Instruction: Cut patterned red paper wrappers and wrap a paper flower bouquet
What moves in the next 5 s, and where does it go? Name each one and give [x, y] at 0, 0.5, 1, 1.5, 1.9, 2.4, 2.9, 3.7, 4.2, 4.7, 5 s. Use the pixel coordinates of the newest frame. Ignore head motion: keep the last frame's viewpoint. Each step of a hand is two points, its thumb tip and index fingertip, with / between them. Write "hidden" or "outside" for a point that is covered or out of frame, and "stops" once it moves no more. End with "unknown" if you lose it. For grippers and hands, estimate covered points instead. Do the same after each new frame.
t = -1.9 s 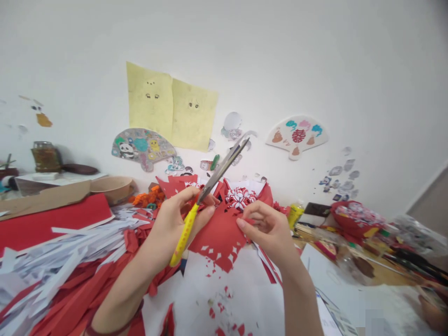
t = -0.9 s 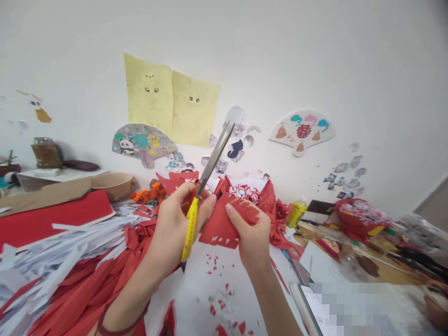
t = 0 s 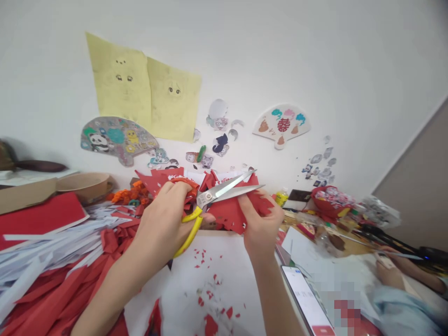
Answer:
left hand: [206, 209]/[191, 202] [212, 211]/[194, 206] [213, 212]/[196, 209] [212, 211]/[200, 207] [216, 211]/[200, 208] [216, 212]/[200, 208] [215, 212]/[199, 209] [206, 214]/[197, 208] [200, 215]/[197, 208] [199, 215]/[196, 209] [203, 213]/[193, 210]

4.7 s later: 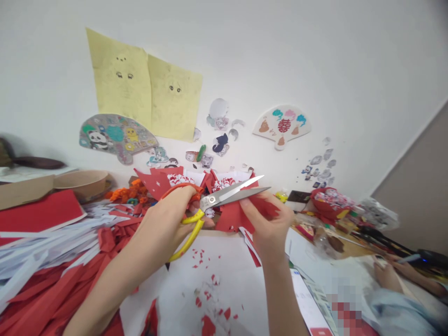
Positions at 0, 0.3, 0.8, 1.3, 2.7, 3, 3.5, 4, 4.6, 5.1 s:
yellow-handled scissors: [208, 201] [207, 200] [206, 200] [188, 190] [197, 191] [197, 190] [194, 188] [200, 214] [194, 203] [182, 185]
folded red paper with cutouts: [239, 215] [241, 212] [238, 209] [229, 208] [216, 221] [216, 221] [217, 223] [278, 210] [264, 214] [252, 249]
left hand: [198, 215]/[195, 209] [202, 213]/[192, 210] [202, 210]/[194, 208] [192, 202]/[178, 201] [201, 209]/[192, 205] [202, 208]/[193, 203] [198, 210]/[192, 204] [193, 219]/[190, 219] [190, 211]/[185, 210] [190, 204]/[185, 197]
right hand: [243, 198]/[241, 198] [243, 198]/[241, 197] [239, 197]/[236, 195] [228, 195]/[229, 195] [211, 208]/[209, 206] [212, 209]/[209, 208] [215, 209]/[213, 208] [278, 195]/[281, 194] [264, 196]/[263, 194] [260, 213]/[249, 234]

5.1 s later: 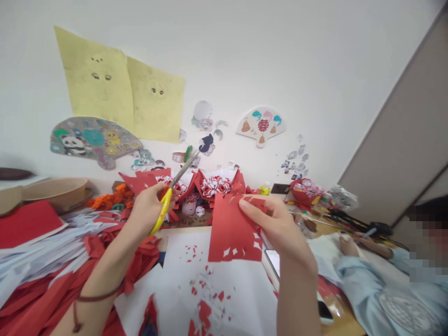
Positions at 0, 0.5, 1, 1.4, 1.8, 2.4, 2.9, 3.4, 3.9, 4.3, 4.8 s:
yellow-handled scissors: [173, 184] [175, 184] [198, 190] [196, 193] [168, 175] [179, 185] [191, 193] [191, 197] [190, 197] [190, 196] [186, 192]
folded red paper with cutouts: [236, 227] [237, 246] [219, 224] [216, 227] [206, 200] [236, 173] [224, 179] [230, 180] [231, 181] [224, 187] [220, 184]
left hand: [182, 200]/[176, 195] [193, 200]/[184, 192] [210, 206]/[202, 204] [212, 210]/[201, 204] [190, 186]/[180, 186] [189, 199]/[177, 193] [196, 204]/[186, 201] [194, 207]/[181, 207] [193, 209]/[175, 214] [189, 208]/[180, 208] [186, 202]/[174, 202]
right hand: [240, 198]/[234, 216] [234, 223]/[245, 240] [206, 212]/[211, 216] [205, 212]/[208, 211] [214, 205]/[210, 187] [237, 177]/[237, 174] [228, 184]/[228, 180] [235, 184]/[237, 182] [236, 186]/[238, 183] [229, 189]/[230, 189] [226, 188]/[228, 186]

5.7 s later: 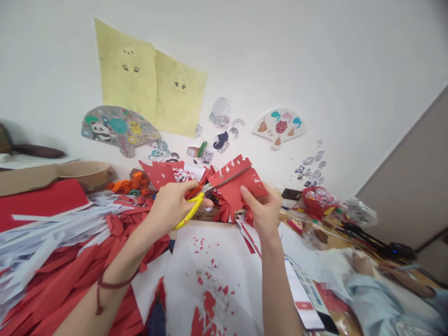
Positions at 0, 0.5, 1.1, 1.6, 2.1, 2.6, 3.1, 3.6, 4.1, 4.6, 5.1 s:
yellow-handled scissors: [206, 189] [211, 195] [208, 184] [197, 176] [192, 178] [203, 192] [204, 191] [211, 188] [214, 188] [207, 189] [209, 193]
folded red paper with cutouts: [237, 184] [251, 189] [223, 205] [226, 196] [250, 171] [243, 175] [245, 177] [251, 176] [250, 177] [251, 176] [250, 181]
left hand: [207, 199]/[193, 201] [211, 205]/[196, 207] [219, 198]/[209, 198] [215, 188]/[205, 190] [200, 195]/[188, 188] [208, 206]/[193, 198] [208, 202]/[193, 199] [216, 198]/[201, 199] [221, 197]/[205, 201] [206, 200]/[192, 192] [208, 205]/[192, 197]
right hand: [242, 188]/[244, 188] [253, 187]/[253, 185] [225, 203]/[222, 201] [220, 196]/[218, 190] [248, 181]/[248, 179] [242, 185]/[243, 173] [242, 185]/[245, 176] [243, 183]/[248, 180] [241, 186]/[244, 188] [250, 186]/[251, 181] [251, 190]/[250, 184]

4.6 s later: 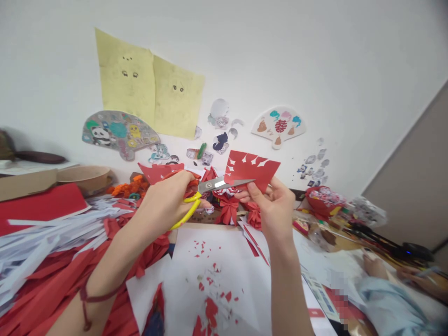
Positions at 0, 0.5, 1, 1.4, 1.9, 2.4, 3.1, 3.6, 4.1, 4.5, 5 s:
yellow-handled scissors: [205, 188] [207, 191] [209, 191] [214, 188] stops
folded red paper with cutouts: [251, 171] [249, 176] [252, 174] [258, 167] [258, 167] [272, 165] [254, 169] [256, 168] [259, 169] stops
left hand: [205, 199]/[190, 191] [206, 204]/[189, 196] [204, 201]/[193, 199] [214, 200]/[199, 201] [224, 198]/[203, 202] [218, 202]/[204, 201] stops
right hand: [249, 181]/[250, 176] [250, 186]/[249, 179] [251, 184]/[251, 178] [251, 179]/[251, 176] [241, 181]/[243, 174] [255, 178]/[257, 167] [241, 186]/[242, 176] [240, 184]/[242, 177] [240, 183]/[243, 176] [240, 183]/[243, 177] [242, 183]/[247, 169]

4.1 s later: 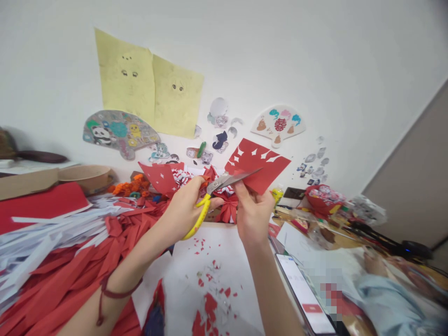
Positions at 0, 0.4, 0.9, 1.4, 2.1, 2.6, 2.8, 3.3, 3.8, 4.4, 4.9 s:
folded red paper with cutouts: [256, 166] [258, 167] [258, 165] [259, 166] [261, 166] [262, 165] [261, 165] [262, 165] [263, 164] [267, 163] [268, 165]
right hand: [238, 180]/[242, 173] [238, 180]/[242, 174] [239, 180]/[246, 167] [240, 181]/[246, 169] [242, 181]/[248, 167] [243, 180]/[248, 168] [242, 180]/[248, 167] [243, 180]/[249, 167] [244, 180]/[250, 166] [247, 181]/[252, 167] [251, 183]/[253, 172]

